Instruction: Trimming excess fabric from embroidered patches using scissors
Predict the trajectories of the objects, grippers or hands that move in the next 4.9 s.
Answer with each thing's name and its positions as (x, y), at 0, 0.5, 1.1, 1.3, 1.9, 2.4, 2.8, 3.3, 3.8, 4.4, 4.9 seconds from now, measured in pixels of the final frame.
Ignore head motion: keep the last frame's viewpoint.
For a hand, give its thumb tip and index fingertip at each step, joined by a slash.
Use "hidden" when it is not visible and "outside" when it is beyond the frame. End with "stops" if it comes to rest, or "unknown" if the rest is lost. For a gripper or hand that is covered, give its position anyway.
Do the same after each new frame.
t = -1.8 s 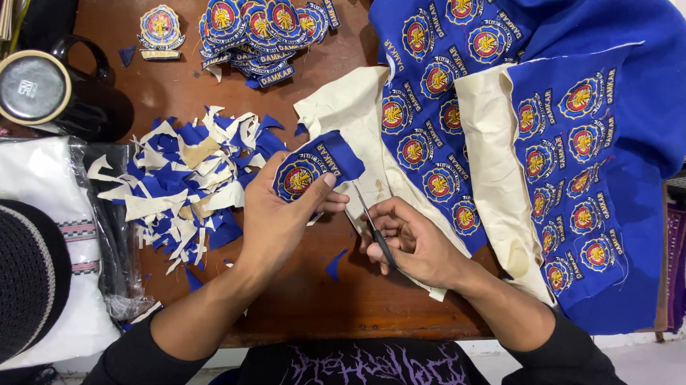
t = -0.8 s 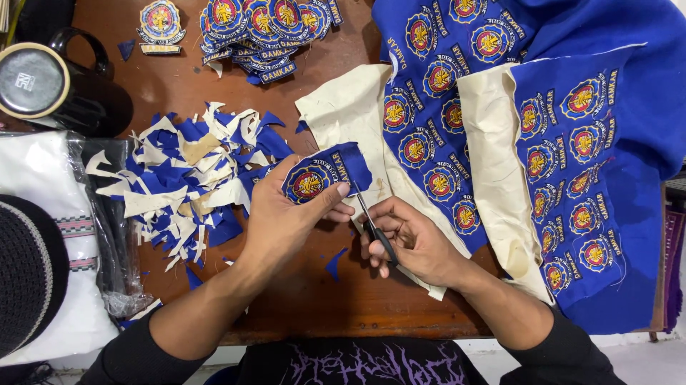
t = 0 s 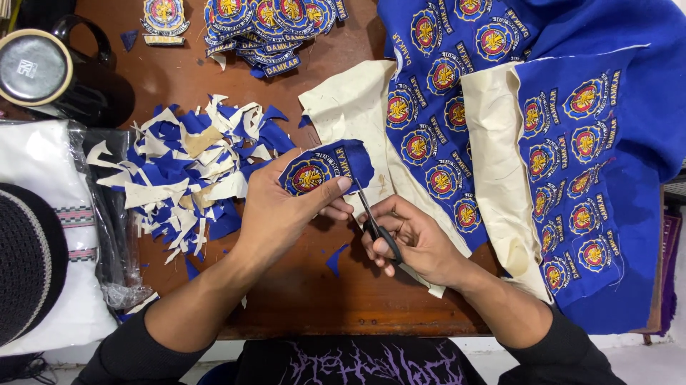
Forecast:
left hand: (350, 181)/(339, 181) (352, 180)/(341, 186) (343, 176)/(335, 186) (341, 176)/(334, 186) (344, 177)/(336, 184) (348, 182)/(341, 189) (347, 177)/(340, 188) (348, 180)/(342, 193) (350, 183)/(345, 195) (356, 186)/(351, 199) (357, 185)/(352, 198)

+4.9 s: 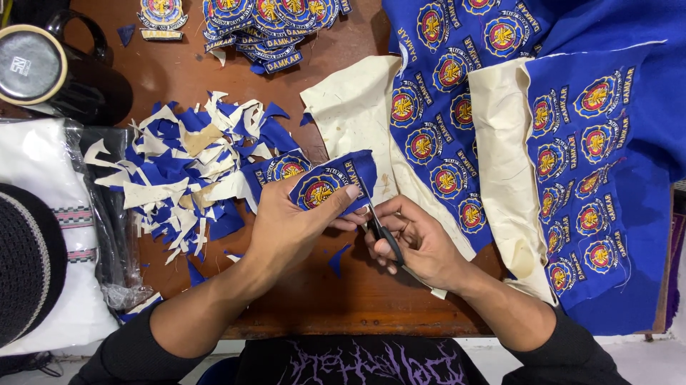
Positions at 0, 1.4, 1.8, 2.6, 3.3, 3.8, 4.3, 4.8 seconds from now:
blue embroidered DAMKAR patch: (331, 184) (331, 187) (333, 189) (329, 190) (331, 194) (332, 194) (335, 198) (337, 201)
left hand: (360, 187)/(355, 201) (361, 188)/(357, 204) (363, 191)/(359, 208) (342, 182)/(340, 191) (345, 189)/(345, 196) (345, 188)/(347, 199) (352, 190)/(355, 200) (355, 195)/(355, 207)

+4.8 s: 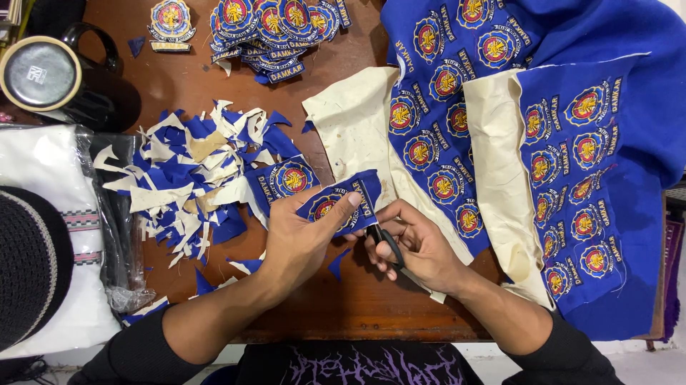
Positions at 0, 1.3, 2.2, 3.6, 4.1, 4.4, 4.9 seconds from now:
blue embroidered DAMKAR patch: (338, 204) (342, 218) (341, 220) (345, 220) (355, 229) (367, 216) (360, 204)
black-handled scissors: (381, 234) (383, 238) (383, 239) (408, 200) (396, 211) (414, 204) (416, 202)
left hand: (354, 198)/(355, 210) (347, 190)/(349, 190) (346, 193)/(349, 196) (354, 197)/(356, 198) (370, 212)/(372, 200) (346, 184)/(342, 167) (373, 210)/(371, 192)
right hand: (377, 247)/(372, 226) (375, 250)/(370, 229) (374, 251)/(369, 231) (400, 216)/(396, 196) (383, 236)/(388, 204) (393, 224)/(405, 193) (395, 222)/(408, 191)

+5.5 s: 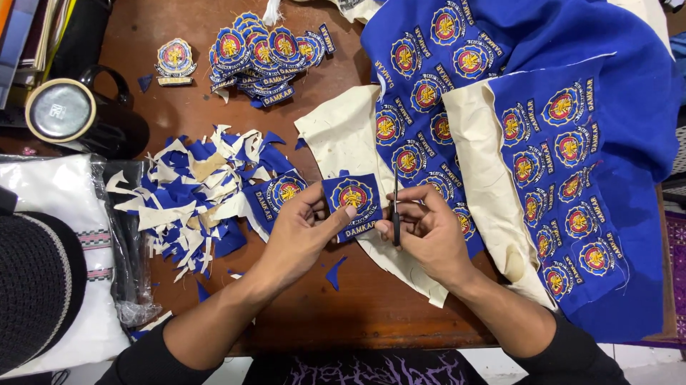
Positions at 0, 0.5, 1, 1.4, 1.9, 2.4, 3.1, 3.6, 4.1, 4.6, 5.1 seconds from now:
blue embroidered DAMKAR patch: (353, 205) (329, 180) (318, 195) (342, 190) (341, 188) (324, 186) (310, 183) (334, 204) (350, 216) (357, 221) (362, 227)
black-handled scissors: (396, 211) (406, 197) (405, 203) (400, 204) (398, 212) (387, 226) (401, 237) (418, 238) (425, 260) (427, 265) (424, 266)
left hand: (358, 207)/(356, 196) (340, 194)/(344, 195) (309, 190)/(331, 190) (333, 201)/(348, 211) (347, 195)/(351, 196) (349, 200)/(341, 187) (339, 200)/(335, 184) (361, 228)/(365, 204) (367, 240)/(368, 226) (369, 243)/(370, 232) (374, 248)/(373, 240)
right hand: (381, 227)/(394, 197) (387, 217)/(398, 190) (387, 224)/(396, 194) (385, 227)/(391, 196) (376, 233)/(389, 195) (369, 244)/(378, 208) (395, 271)/(399, 212) (436, 260)/(424, 228) (432, 286)/(427, 258) (434, 290)/(428, 265) (429, 287)/(425, 266)

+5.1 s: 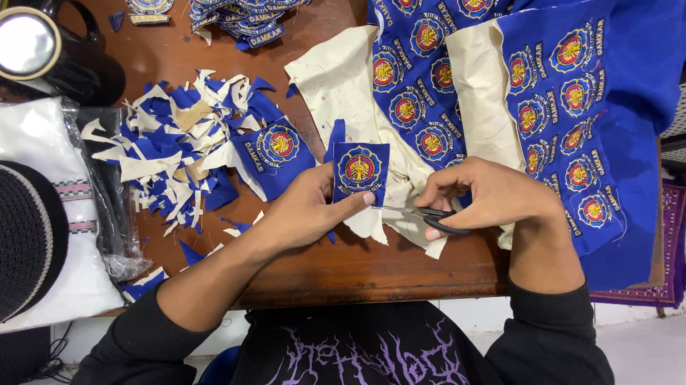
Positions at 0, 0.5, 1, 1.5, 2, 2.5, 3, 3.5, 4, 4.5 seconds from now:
blue embroidered DAMKAR patch: (360, 173) (362, 175) (303, 126) (298, 128) (345, 155) (346, 157) (308, 133) (299, 132) (305, 134) (310, 137)
black-handled scissors: (423, 214) (423, 216) (425, 154) (381, 183) (396, 158) (400, 158) (376, 172) (370, 190) stops
left hand: (373, 194)/(372, 187) (374, 196)/(372, 191) (328, 141)/(321, 150) (325, 137)/(318, 150) (361, 175)/(350, 184) (367, 181)/(357, 193) (338, 151)/(333, 171) (335, 140)/(330, 173) (336, 147)/(327, 176) (341, 151)/(333, 177)
right hand: (428, 235)/(425, 214) (429, 234)/(425, 215) (429, 176)/(426, 144) (373, 205)/(373, 161) (377, 175)/(386, 146) (380, 178)/(388, 151) (370, 197)/(365, 165) (368, 216)/(358, 183) (369, 213)/(361, 183) (368, 210)/(357, 184)

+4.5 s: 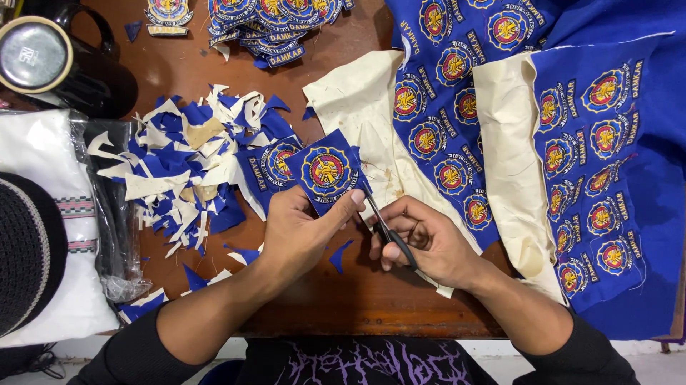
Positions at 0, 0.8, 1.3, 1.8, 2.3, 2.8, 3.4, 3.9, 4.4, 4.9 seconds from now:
blue embroidered DAMKAR patch: (327, 172) (327, 171) (327, 170) (326, 171) (331, 177) (333, 179) (331, 177) (343, 168) (350, 170) (367, 169)
left hand: (359, 190)/(348, 216) (353, 192)/(353, 207) (355, 192)/(353, 209) (354, 191)/(350, 208) (364, 192)/(362, 210) (364, 200)/(361, 217) (363, 195)/(359, 219) (352, 185)/(347, 200) (342, 186)/(329, 167) (341, 183)/(349, 174)

